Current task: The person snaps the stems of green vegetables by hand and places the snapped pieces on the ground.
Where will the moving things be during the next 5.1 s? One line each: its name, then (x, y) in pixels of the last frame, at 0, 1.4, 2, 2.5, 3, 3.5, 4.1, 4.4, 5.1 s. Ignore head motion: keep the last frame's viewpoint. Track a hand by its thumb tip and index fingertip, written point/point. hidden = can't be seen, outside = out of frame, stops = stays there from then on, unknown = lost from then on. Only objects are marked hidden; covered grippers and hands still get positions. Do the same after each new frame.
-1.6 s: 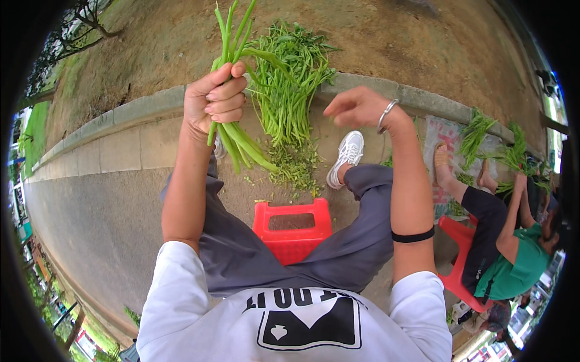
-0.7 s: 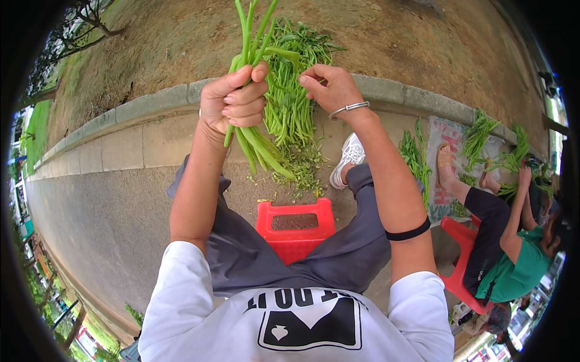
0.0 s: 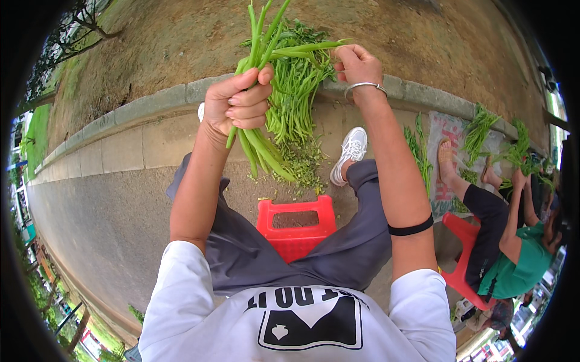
bunch of green vegetable stems: (248, 94) (243, 100) (237, 102) (241, 104) (254, 108) (249, 110) (242, 106) (239, 99) (224, 92)
left hand: (250, 71)/(261, 78) (235, 82)/(242, 91) (232, 81)/(240, 90) (236, 86)/(245, 95) (251, 100)/(264, 110) (242, 106)/(252, 116) (232, 103)/(240, 113) (231, 95)/(238, 104) (212, 81)/(222, 88)
right hand: (337, 50)/(335, 55) (274, 94)/(280, 80) (282, 92)/(289, 92) (283, 95)/(290, 96) (290, 92)/(296, 97) (308, 130)/(311, 126) (317, 88)/(315, 70) (313, 91)/(310, 83) (325, 77)/(320, 79)

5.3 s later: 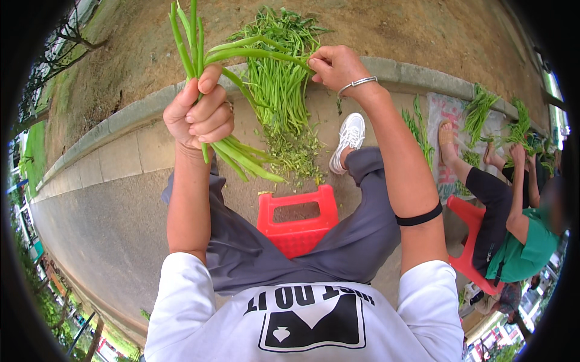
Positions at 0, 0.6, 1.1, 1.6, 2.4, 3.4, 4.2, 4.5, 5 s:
bunch of green vegetable stems: (202, 91) (205, 94) (207, 95) (199, 94) (214, 93) (184, 96) (204, 106) (190, 97) (172, 87)
left hand: (191, 82)/(199, 88) (193, 82)/(201, 88) (193, 83)/(202, 91) (184, 83)/(192, 90) (203, 84)/(212, 93) (167, 84)/(176, 89) (179, 109)/(192, 118) (173, 73)/(185, 73) (153, 67)/(164, 63)
right hand: (314, 62)/(313, 66) (320, 52)/(314, 57) (320, 48)/(315, 50) (310, 63)/(310, 64) (319, 66)/(321, 68) (329, 71)/(329, 68) (263, 108)/(266, 91) (276, 107)/(279, 107) (308, 112)/(309, 109)

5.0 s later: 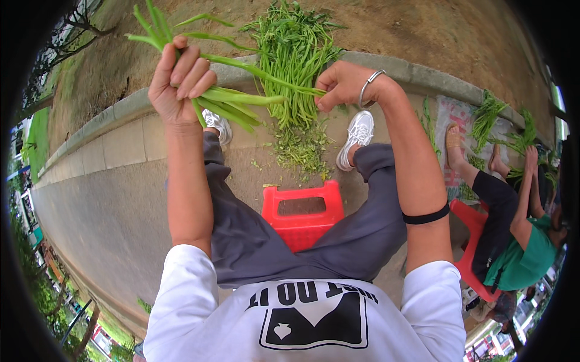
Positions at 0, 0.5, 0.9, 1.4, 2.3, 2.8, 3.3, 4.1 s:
bunch of green vegetable stems: (186, 69) (256, 74) (253, 72) (228, 66) (233, 70) (236, 72) (240, 73) (224, 73)
left hand: (167, 48)/(180, 44) (288, 76)/(285, 60) (285, 76)/(280, 81) (248, 58)/(246, 67) (256, 61)/(251, 73) (260, 62)/(256, 72) (269, 68)/(263, 75) (247, 63)/(248, 64)
right hand: (321, 105)/(322, 102) (307, 91)/(314, 100) (318, 79)/(311, 79) (348, 51)/(345, 54) (309, 88)/(304, 75) (294, 82)/(286, 77) (306, 62)/(305, 63) (311, 99)/(307, 86)

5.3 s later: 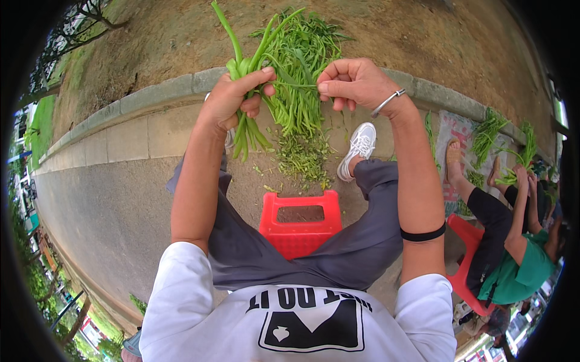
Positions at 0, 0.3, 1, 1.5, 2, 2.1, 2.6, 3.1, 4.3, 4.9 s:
bunch of green vegetable stems: (245, 80) (244, 81) (249, 79) (240, 80) (248, 80) (244, 80) (219, 71) (209, 75) (224, 79) (224, 78)
left hand: (270, 70)/(270, 78) (269, 70)/(271, 76) (273, 69)/(272, 80) (264, 73)/(263, 82) (275, 80)/(272, 88) (272, 79)/(270, 86) (229, 61)/(246, 55) (207, 49)/(223, 38) (214, 47)/(220, 50) (214, 46)/(220, 59)
right hand: (323, 88)/(321, 88) (326, 98)/(322, 94) (332, 68)/(331, 72) (327, 110)/(325, 105) (286, 99)/(289, 95) (291, 92)/(295, 91) (349, 69)/(348, 61) (332, 72)/(332, 68) (293, 100)/(293, 105) (308, 82)/(307, 89)

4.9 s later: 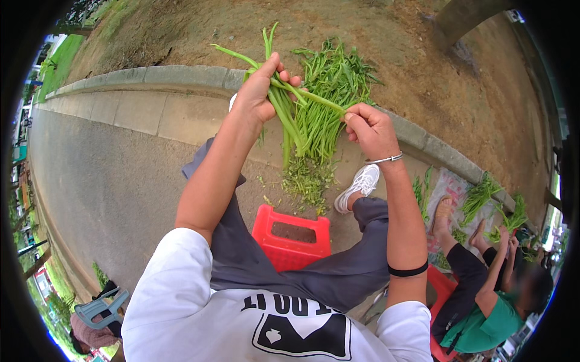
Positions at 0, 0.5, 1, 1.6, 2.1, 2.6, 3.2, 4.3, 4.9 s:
bunch of green vegetable stems: (275, 87) (283, 91) (263, 92) (275, 95) (283, 93) (275, 94) (268, 92) (265, 94) (287, 94)
left hand: (276, 53)/(279, 68) (287, 56)/(291, 72) (259, 54)/(264, 66) (276, 53)/(280, 69) (287, 56)/(291, 71) (274, 54)/(279, 65) (268, 46)/(269, 58) (262, 45)/(264, 57) (294, 59)/(297, 75)
right hand: (349, 116)/(345, 122) (368, 101)/(361, 106) (417, 105)/(411, 100) (353, 132)/(345, 125) (353, 122)/(353, 127) (368, 121)/(370, 124) (321, 153)/(314, 146) (325, 170)/(320, 166) (319, 128)/(314, 127)

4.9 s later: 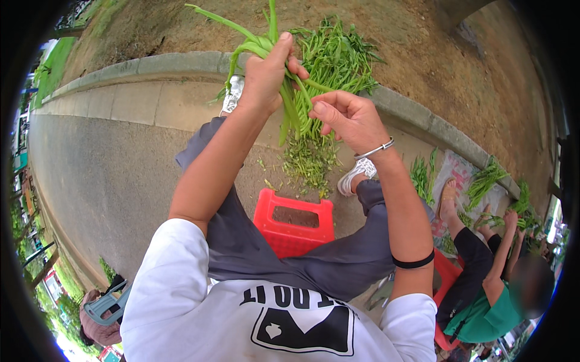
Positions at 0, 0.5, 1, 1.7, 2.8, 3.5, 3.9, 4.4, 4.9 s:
bunch of green vegetable stems: (281, 72) (280, 70) (278, 70) (255, 66) (263, 72) (259, 72) (267, 74) (258, 67) (261, 67)
left hand: (287, 35)/(291, 52) (291, 39)/(297, 50) (287, 37)/(298, 48) (240, 21)/(244, 27) (256, 23)/(258, 31) (253, 22)/(254, 28) (263, 24)/(264, 32) (252, 25)/(252, 30) (245, 28)/(249, 31)
right hand: (316, 107)/(311, 106) (336, 107)/(328, 115) (353, 94)/(344, 102) (359, 127)/(352, 125) (354, 86)/(349, 88) (314, 119)/(306, 119) (313, 116)/(307, 131) (358, 89)/(346, 99) (317, 138)/(312, 132)

